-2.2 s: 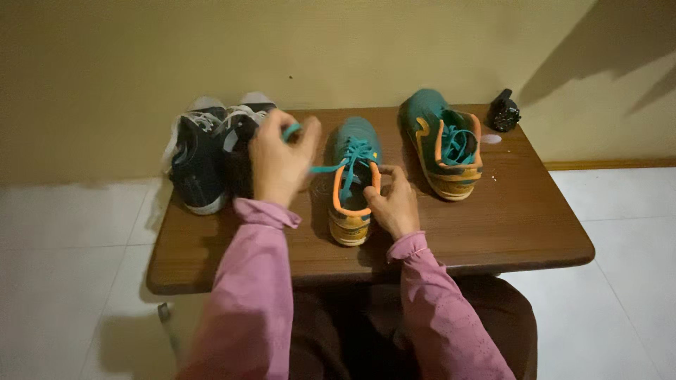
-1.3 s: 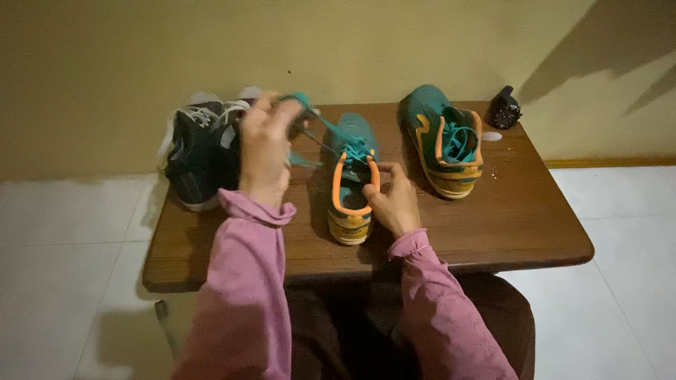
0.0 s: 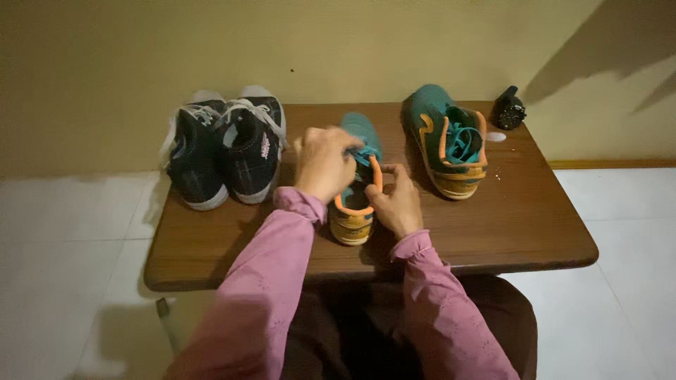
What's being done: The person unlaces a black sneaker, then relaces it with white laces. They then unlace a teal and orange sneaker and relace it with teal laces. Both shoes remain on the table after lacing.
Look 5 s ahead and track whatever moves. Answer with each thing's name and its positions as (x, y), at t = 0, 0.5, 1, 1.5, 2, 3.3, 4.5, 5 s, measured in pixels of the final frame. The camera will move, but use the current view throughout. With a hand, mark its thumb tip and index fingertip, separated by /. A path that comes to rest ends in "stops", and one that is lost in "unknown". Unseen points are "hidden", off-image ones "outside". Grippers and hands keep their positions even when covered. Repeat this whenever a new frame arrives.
left hand: (347, 159)/(356, 147) (369, 149)/(372, 130) (359, 177)/(364, 177) (342, 150)/(348, 136) (359, 178)/(369, 175) (347, 142)/(346, 143) (335, 136)/(333, 124) (362, 153)/(357, 151)
right hand: (371, 187)/(383, 170) (368, 182)/(383, 169) (370, 185)/(384, 167) (367, 166)/(368, 150) (389, 168)/(399, 137) (371, 185)/(401, 147) stops

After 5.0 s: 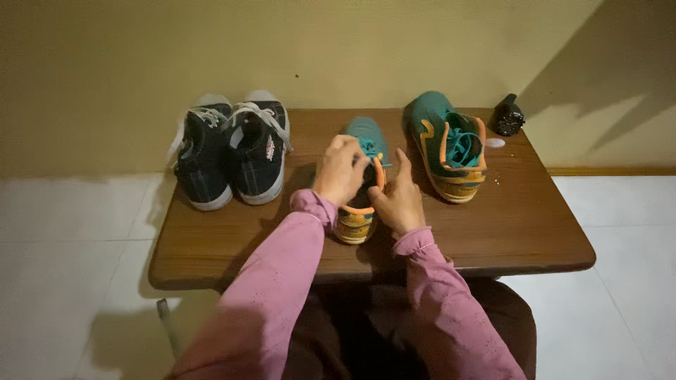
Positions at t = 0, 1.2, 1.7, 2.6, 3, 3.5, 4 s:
teal shoelace: (368, 149) (357, 149) (355, 149) (356, 151) (361, 149) (356, 149) (354, 149)
left hand: (366, 155)/(361, 153) (350, 172)/(332, 150) stops
right hand: (374, 190)/(403, 149) (377, 152)/(382, 153) (362, 177)/(363, 159) (371, 164)/(371, 147) (383, 149)/(389, 147) (372, 162)/(371, 144) (395, 137)/(399, 132)

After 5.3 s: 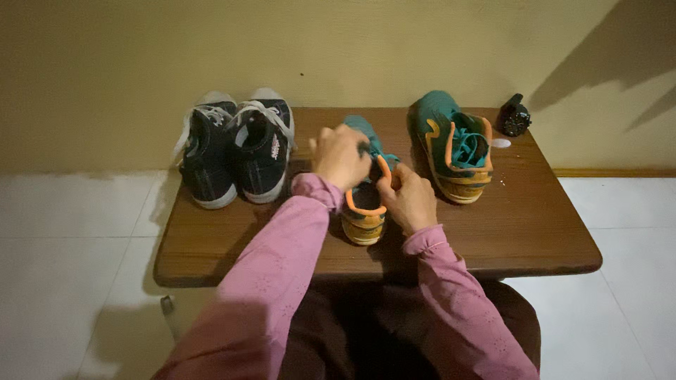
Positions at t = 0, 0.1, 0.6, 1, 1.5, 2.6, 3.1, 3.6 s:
teal shoelace: (371, 151) (373, 151) (370, 149) (356, 143) (359, 146) (364, 144) stops
left hand: (363, 158)/(364, 150) (373, 166)/(370, 154) (369, 158)/(364, 153) (342, 139)/(333, 142) (354, 147)/(345, 122) (363, 150)/(355, 147) (363, 157)/(363, 151) (364, 156)/(358, 149)

